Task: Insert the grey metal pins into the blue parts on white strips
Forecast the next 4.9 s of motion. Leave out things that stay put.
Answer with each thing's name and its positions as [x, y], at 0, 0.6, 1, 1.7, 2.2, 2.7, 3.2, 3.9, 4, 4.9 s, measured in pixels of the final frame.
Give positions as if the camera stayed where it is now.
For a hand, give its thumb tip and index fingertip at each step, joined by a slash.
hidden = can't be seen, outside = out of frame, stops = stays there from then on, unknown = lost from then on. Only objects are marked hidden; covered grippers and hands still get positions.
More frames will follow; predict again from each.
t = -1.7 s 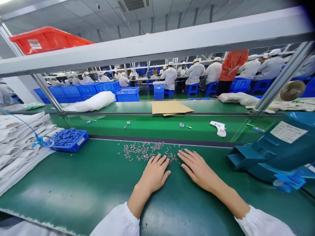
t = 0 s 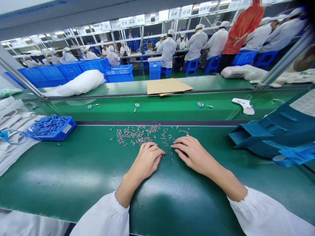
left hand: [162, 155]/[166, 155] [168, 151]/[174, 149] [167, 146]/[170, 140] [184, 144]/[188, 143] [185, 145]/[185, 145] [187, 145]/[191, 142] [192, 140]/[195, 139] [189, 138]/[191, 140] [189, 138]/[191, 139] [189, 137]/[192, 136]
right hand: [178, 150]/[172, 148] [182, 148]/[175, 144] [194, 142]/[189, 140] [197, 142]/[188, 142] [191, 144]/[187, 144] [192, 141]/[191, 144] [193, 137]/[192, 140] [192, 138]/[190, 139] stops

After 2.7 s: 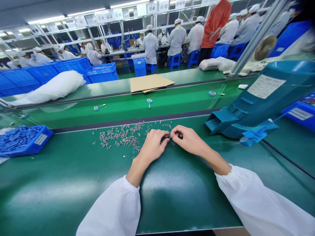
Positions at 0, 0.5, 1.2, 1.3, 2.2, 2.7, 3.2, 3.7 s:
left hand: [168, 139]/[171, 136] [170, 134]/[173, 132] [167, 132]/[170, 133] [167, 132]/[169, 133] [166, 131]/[169, 130] [164, 135]/[166, 137] [163, 136]/[168, 136] [167, 138]/[169, 138]

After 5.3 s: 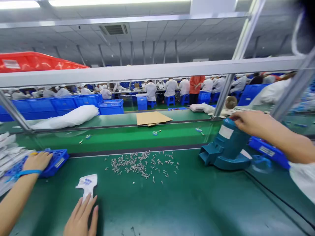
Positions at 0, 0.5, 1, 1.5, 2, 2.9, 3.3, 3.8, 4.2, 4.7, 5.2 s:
white plastic strip with blue parts: [88, 188] [114, 197] [145, 208] outside outside outside outside outside outside outside [154, 226]
small grey metal pin: hidden hidden [175, 166] [159, 179] [160, 182] [161, 182] [158, 181] [159, 181] [161, 181] [161, 183] hidden
right hand: [226, 123]/[224, 125] [178, 164]/[176, 165] [174, 163]/[175, 166] [158, 177]/[160, 183] [161, 181]/[161, 186] [161, 181]/[162, 187] [160, 181]/[160, 185] [161, 184]/[159, 182] [161, 182]/[161, 182] [162, 184]/[161, 184] [170, 179]/[166, 178]

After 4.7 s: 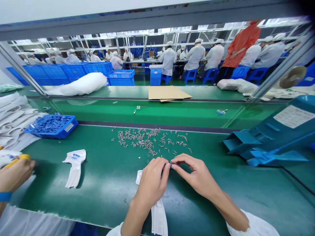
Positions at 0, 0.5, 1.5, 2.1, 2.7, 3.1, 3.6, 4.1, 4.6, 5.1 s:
white plastic strip with blue parts: [158, 208] [157, 200] [156, 201] [156, 202] [155, 205] [156, 206] [154, 208] [155, 201] [154, 199] [152, 196]
small grey metal pin: hidden hidden hidden [156, 163] [153, 185] [151, 185] [148, 193] [156, 207] [155, 204] hidden
left hand: [169, 164]/[172, 169] [149, 191]/[155, 185] [148, 191]/[155, 183] [147, 192]/[155, 184] [149, 193]/[155, 190] [147, 192]/[152, 190] [145, 200]/[152, 199] [164, 225]/[153, 190] [163, 222]/[153, 189] [160, 212]/[147, 180]
right hand: [173, 166]/[171, 165] [182, 161]/[176, 159] [169, 161]/[163, 158] [160, 165]/[156, 165] [153, 183]/[156, 193] [151, 184]/[151, 189] [148, 191]/[150, 199] [155, 202]/[161, 214] [157, 202]/[162, 202] [165, 162]/[163, 162]

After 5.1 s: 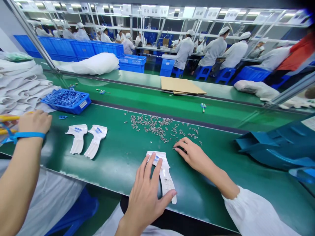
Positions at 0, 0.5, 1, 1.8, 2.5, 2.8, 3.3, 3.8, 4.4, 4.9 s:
white plastic strip with blue parts: [165, 174] [166, 174] [164, 170] [164, 174] [184, 130] [220, 99] stops
white plastic strip with blue parts: [97, 139] [97, 139] [97, 139] [97, 139] [100, 134] hidden hidden hidden [152, 162] [149, 165]
small grey metal pin: [173, 148] [171, 160] [169, 171] [169, 178] hidden hidden hidden hidden hidden hidden
small grey metal pin: hidden hidden hidden hidden hidden hidden hidden [184, 155] [160, 172] [151, 173]
left hand: [171, 188]/[163, 160] [162, 175]/[167, 166] [166, 176]/[170, 176] [173, 196]/[165, 167] [114, 151]/[112, 139] unknown
right hand: [177, 148]/[174, 149] [172, 158]/[173, 163] [167, 167]/[169, 174] [169, 175]/[169, 174] [189, 137]/[189, 135] [197, 110]/[196, 110] [202, 128]/[198, 129] [186, 153]/[186, 156] [158, 173]/[159, 176] [152, 168]/[154, 173]

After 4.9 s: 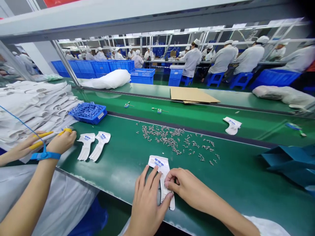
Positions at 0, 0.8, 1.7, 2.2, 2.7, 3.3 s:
small grey metal pin: hidden hidden [174, 182] [168, 186] [168, 181] [169, 184]
left hand: [167, 191]/[163, 171] [166, 191]/[163, 172] [168, 191]/[171, 189] [166, 189]/[170, 193] [171, 193]/[167, 180] [170, 192]/[167, 180]
right hand: [166, 180]/[168, 186] [171, 174]/[173, 176] [174, 178]/[174, 186] [167, 183]/[170, 192] [170, 179]/[171, 187] [170, 180]/[172, 184]

